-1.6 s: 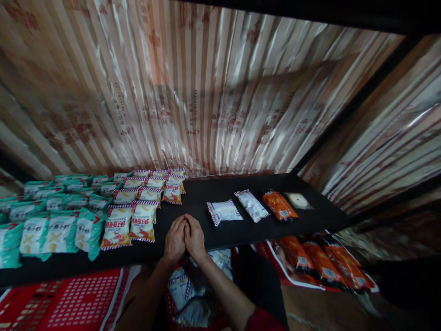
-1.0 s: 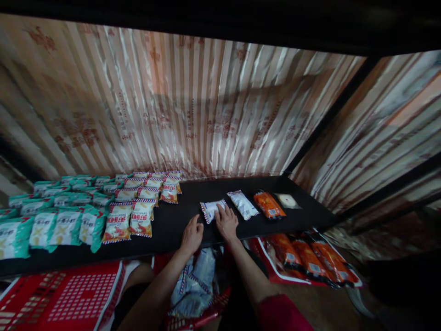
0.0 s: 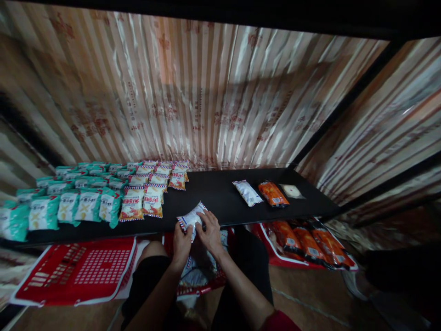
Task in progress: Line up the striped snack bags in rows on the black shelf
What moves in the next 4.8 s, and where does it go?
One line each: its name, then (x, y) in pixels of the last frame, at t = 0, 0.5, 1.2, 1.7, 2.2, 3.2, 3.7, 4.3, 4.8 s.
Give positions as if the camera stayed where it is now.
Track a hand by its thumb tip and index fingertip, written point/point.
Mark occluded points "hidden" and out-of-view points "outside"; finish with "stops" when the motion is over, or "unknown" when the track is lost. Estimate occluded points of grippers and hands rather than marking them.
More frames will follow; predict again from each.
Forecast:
striped-edge white snack bag: (192, 220) (191, 222) (192, 225) (191, 225) (193, 223) (194, 225) (191, 231) stops
left hand: (190, 225)/(184, 221) (190, 228)/(187, 226) (184, 232)/(185, 230) (183, 233)/(183, 231) (187, 238)/(193, 227) (185, 241)/(193, 227) (186, 245)/(193, 230) (188, 239)/(190, 225) (188, 233)/(187, 222)
right hand: (199, 223)/(198, 214) (199, 226)/(202, 213) (202, 227)/(212, 221) (197, 226)/(200, 230) (199, 225)/(200, 230) (204, 229)/(216, 219) (199, 249)/(191, 225) (192, 241)/(193, 225) (193, 238)/(192, 226)

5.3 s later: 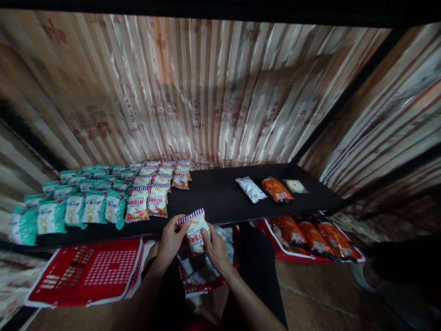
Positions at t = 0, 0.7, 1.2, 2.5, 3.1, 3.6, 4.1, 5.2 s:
striped-edge white snack bag: (195, 231) (195, 228) (194, 224) (192, 201) (186, 191) (183, 186) stops
left hand: (188, 223)/(186, 217) (189, 224)/(186, 220) (193, 230)/(190, 224) (187, 215)/(186, 206) (185, 210)/(184, 200) (182, 206)/(182, 194) stops
right hand: (204, 230)/(201, 224) (203, 224)/(199, 226) (202, 220)/(197, 222) (194, 208)/(195, 205) (188, 197)/(189, 194) (185, 192)/(185, 189) (183, 189)/(186, 181) unknown

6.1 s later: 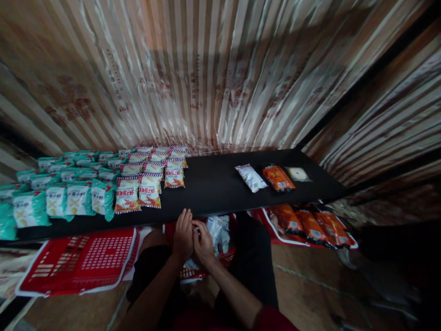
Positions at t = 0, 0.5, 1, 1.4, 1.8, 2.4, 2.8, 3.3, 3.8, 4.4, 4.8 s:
striped-edge white snack bag: (214, 230) (211, 230) (209, 231) (208, 235) (206, 241) (201, 247) (201, 249) (203, 250) (198, 257) (200, 249) (199, 242)
left hand: (193, 228)/(194, 215) (200, 256)/(201, 240) (198, 249)/(201, 237) (200, 251)/(199, 239) (205, 262)/(199, 238) (195, 262)/(198, 237) (195, 263)/(200, 240) (203, 258)/(204, 238) (201, 252)/(201, 244) (197, 240)/(197, 233) (199, 238)/(195, 233)
right hand: (196, 230)/(190, 224) (218, 233)/(221, 224) (215, 230)/(228, 223) (212, 232)/(218, 226) (211, 234)/(213, 235) unknown

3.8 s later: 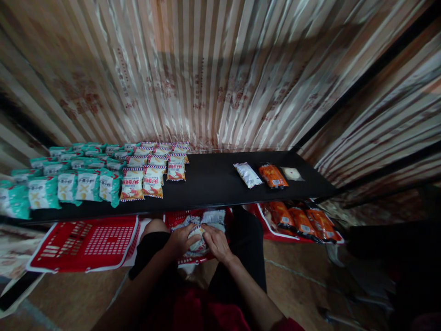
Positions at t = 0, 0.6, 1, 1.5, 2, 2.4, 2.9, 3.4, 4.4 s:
striped-edge white snack bag: (196, 239) (199, 233) (198, 227) (198, 219) (191, 212) (192, 210) (192, 204) (188, 189) (178, 179)
left hand: (200, 236)/(200, 230) (196, 225)/(196, 220) (198, 222)/(195, 219) (196, 223)/(196, 219) (188, 214)/(188, 215) (186, 210)/(186, 211) (184, 213)/(183, 207) (180, 205)/(177, 196) (177, 202)/(176, 190)
right hand: (204, 232)/(197, 229) (205, 225)/(203, 230) (207, 220)/(202, 227) (208, 212)/(200, 216) (197, 214)/(193, 214) (192, 219)/(194, 212) (192, 213)/(194, 208) (187, 196)/(189, 193) (180, 185)/(182, 179)

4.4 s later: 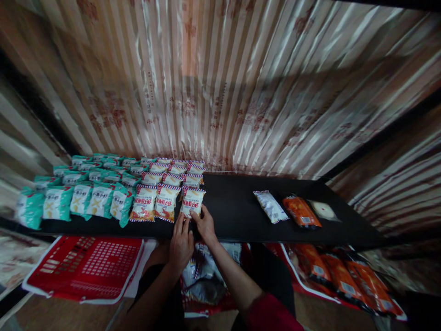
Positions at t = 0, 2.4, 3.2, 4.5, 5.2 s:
left hand: (189, 231)/(189, 217) (202, 251)/(204, 236) (191, 238)/(193, 224) (193, 217)/(195, 203) (192, 217)/(193, 202)

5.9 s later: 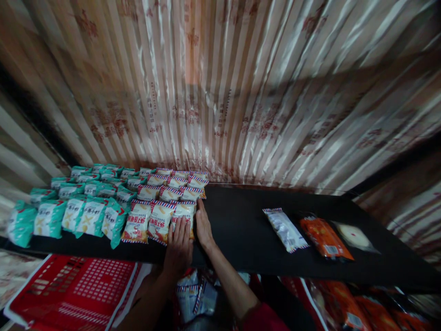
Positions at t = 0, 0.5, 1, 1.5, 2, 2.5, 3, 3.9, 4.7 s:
striped-edge white snack bag: hidden hidden hidden hidden hidden hidden outside outside (209, 325)
left hand: (189, 239)/(190, 222) (188, 239)/(189, 222) (189, 240)/(189, 223) (189, 240)/(190, 222) (190, 240)/(191, 223) (189, 253)/(191, 234) outside/(204, 327) (192, 326)/outside (201, 309)/(199, 311)
right hand: (199, 210)/(199, 199) (203, 199)/(200, 194) (207, 191)/(203, 185) (209, 191)/(204, 188) (214, 212)/(209, 206) (216, 296)/(209, 283) (207, 324)/(203, 320) outside/(210, 314) outside/(219, 304)

